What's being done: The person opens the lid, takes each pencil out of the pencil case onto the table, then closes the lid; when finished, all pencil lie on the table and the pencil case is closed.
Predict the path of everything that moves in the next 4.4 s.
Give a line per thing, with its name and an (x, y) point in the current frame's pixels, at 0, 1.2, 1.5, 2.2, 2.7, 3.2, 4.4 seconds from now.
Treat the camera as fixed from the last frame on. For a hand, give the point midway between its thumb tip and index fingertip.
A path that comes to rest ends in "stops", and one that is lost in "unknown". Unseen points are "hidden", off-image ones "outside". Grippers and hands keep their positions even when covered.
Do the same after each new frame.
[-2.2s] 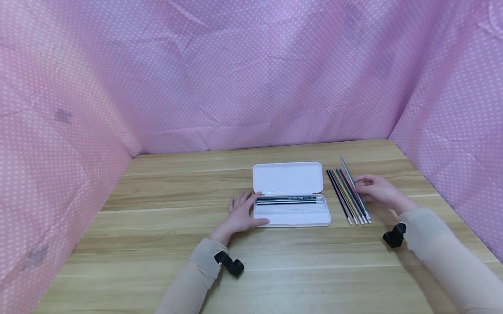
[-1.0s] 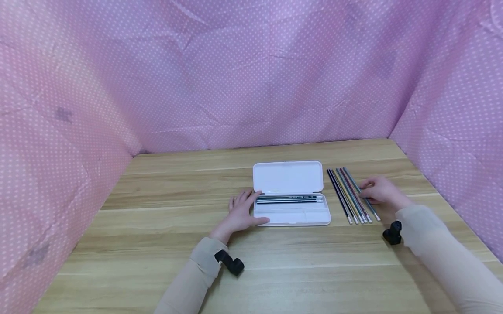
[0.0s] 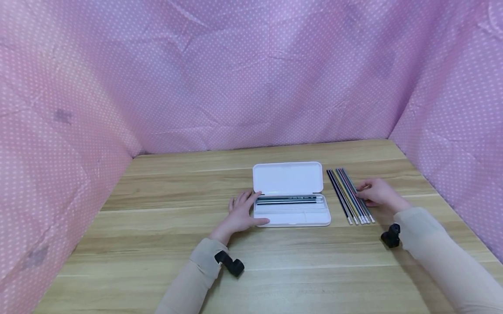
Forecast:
right hand: (358, 195) (360, 194) (359, 191) (335, 191) (310, 196) (292, 200) (289, 207)

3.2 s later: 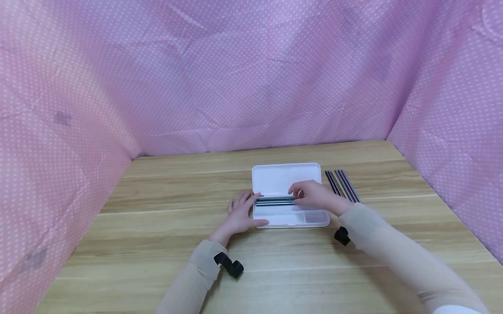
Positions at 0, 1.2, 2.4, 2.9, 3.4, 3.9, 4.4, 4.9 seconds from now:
black striped pencil: (288, 198) (288, 207) (288, 202) (290, 196) (300, 196) (317, 197) (337, 192) (356, 187)
right hand: (291, 200) (288, 208) (288, 207) (289, 200) (298, 197) (315, 196) (335, 190) (353, 185)

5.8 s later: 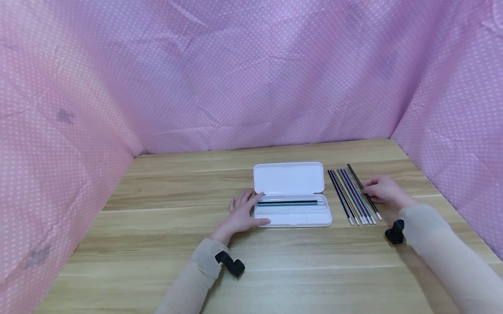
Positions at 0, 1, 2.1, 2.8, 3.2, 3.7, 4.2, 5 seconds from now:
right hand: (364, 191) (363, 195) (364, 192) (347, 188) (334, 191) (316, 196) (303, 196) (290, 197)

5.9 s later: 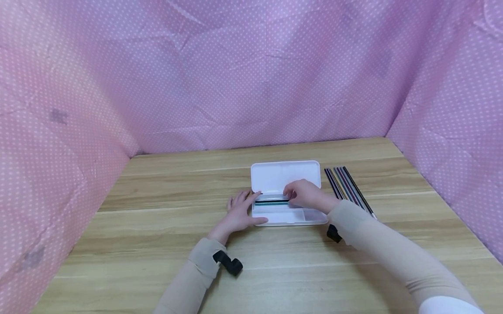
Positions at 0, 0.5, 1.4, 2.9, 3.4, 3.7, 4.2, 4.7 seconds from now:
teal striped pencil: (286, 203) (287, 204) (288, 205) (305, 183) (326, 180) (342, 179) (362, 177) (367, 182)
right hand: (285, 202) (286, 206) (287, 207) (303, 184) (324, 180) (341, 177) (359, 175) (366, 180)

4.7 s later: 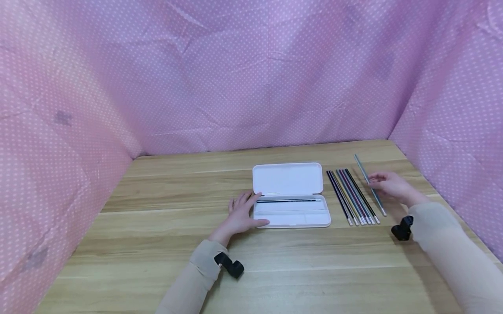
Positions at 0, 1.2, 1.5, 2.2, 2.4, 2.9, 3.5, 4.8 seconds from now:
right hand: (369, 183) (366, 191) (365, 191) (365, 192) (365, 191) (362, 186) (335, 184) (285, 204)

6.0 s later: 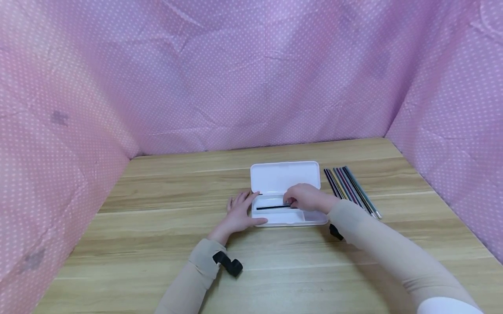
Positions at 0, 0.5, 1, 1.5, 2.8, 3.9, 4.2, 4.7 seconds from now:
dark navy pencil: (288, 206) (288, 204) (290, 195) (297, 181) (342, 179) (371, 186) (370, 189) (368, 190)
right hand: (287, 207) (286, 207) (288, 198) (296, 184) (339, 176) (370, 183) (369, 186) (366, 188)

